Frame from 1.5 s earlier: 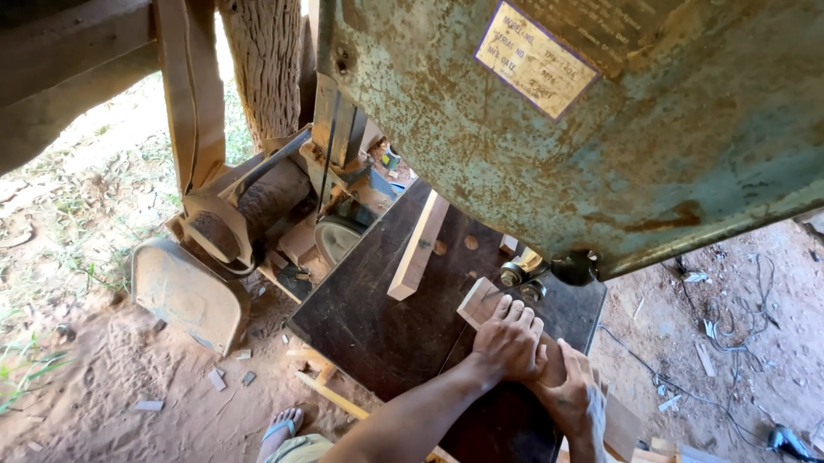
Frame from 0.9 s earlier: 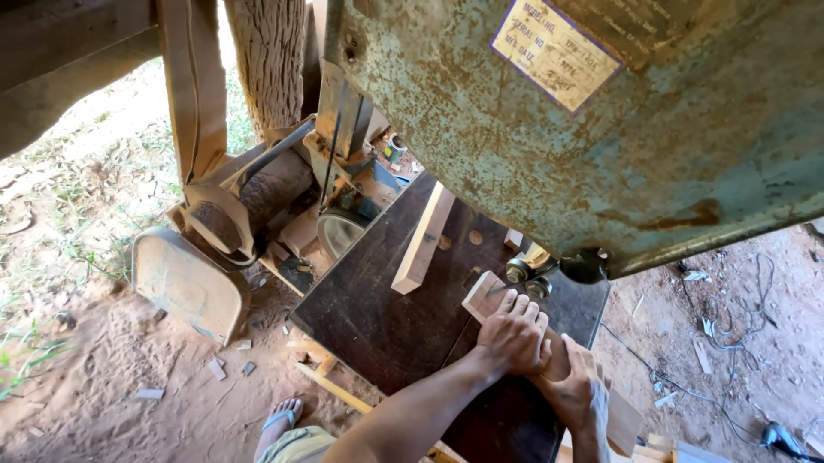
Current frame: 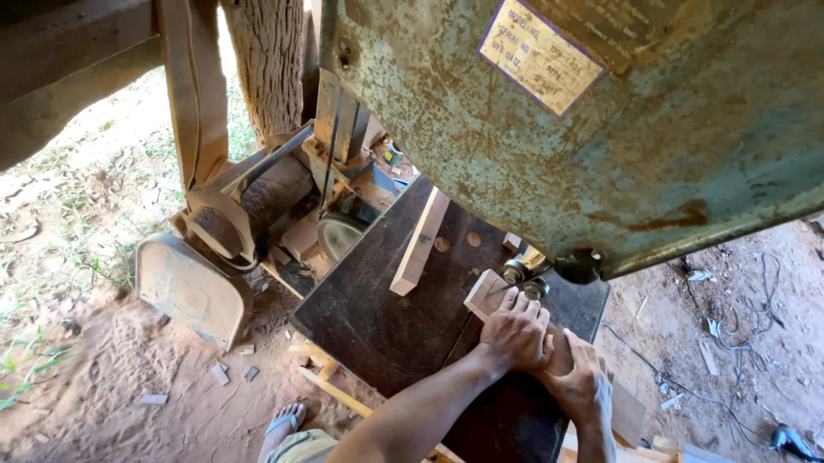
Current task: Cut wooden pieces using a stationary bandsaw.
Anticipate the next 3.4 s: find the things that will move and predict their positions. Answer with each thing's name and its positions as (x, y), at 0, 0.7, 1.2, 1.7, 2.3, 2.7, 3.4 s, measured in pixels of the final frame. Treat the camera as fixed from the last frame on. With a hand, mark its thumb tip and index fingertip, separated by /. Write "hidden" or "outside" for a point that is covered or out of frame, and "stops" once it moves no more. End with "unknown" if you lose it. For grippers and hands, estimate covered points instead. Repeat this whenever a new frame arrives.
brown wooden plank: (554, 351) (555, 347) (553, 345) (555, 346) (565, 354) (583, 375) (495, 427)
small wooden offcut: hidden hidden hidden hidden (489, 286) (489, 286) (509, 289)
left hand: (547, 336)/(539, 312) (548, 330)/(537, 312) (547, 328)/(538, 307) (550, 327)/(540, 311) (555, 328)/(544, 311) (567, 344)/(560, 326) (505, 408)/(508, 405)
right hand: (529, 368)/(568, 335) (531, 361)/(567, 327) (529, 358)/(567, 326) (530, 360)/(568, 326) (533, 355)/(573, 322) (543, 369)/(567, 339) (523, 293)/(514, 265)

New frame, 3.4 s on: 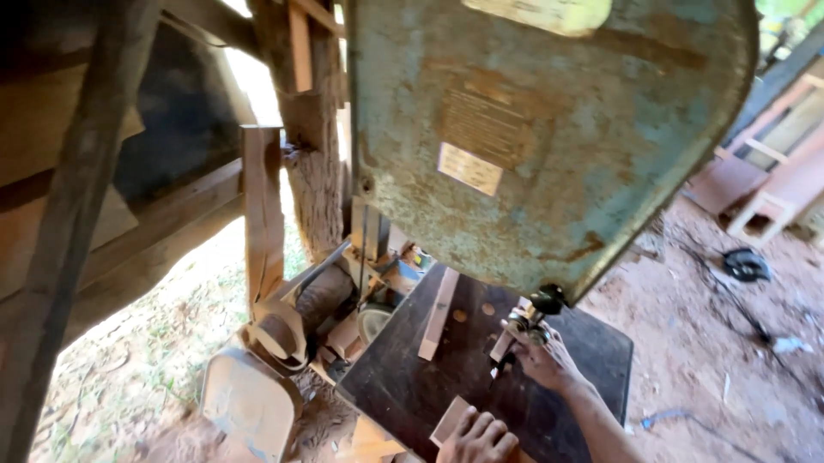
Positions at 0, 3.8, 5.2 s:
brown wooden plank: (496, 448) (416, 270) (416, 270)
brown wooden plank: (439, 313) (507, 413) (550, 408)
small wooden offcut: (503, 343) (555, 314) (555, 314)
left hand: (508, 441)/(510, 438) (445, 384)/(445, 353) (536, 373)/(520, 351)
right hand: (519, 350)/(505, 323) outside/(565, 461) (529, 413)/(554, 377)

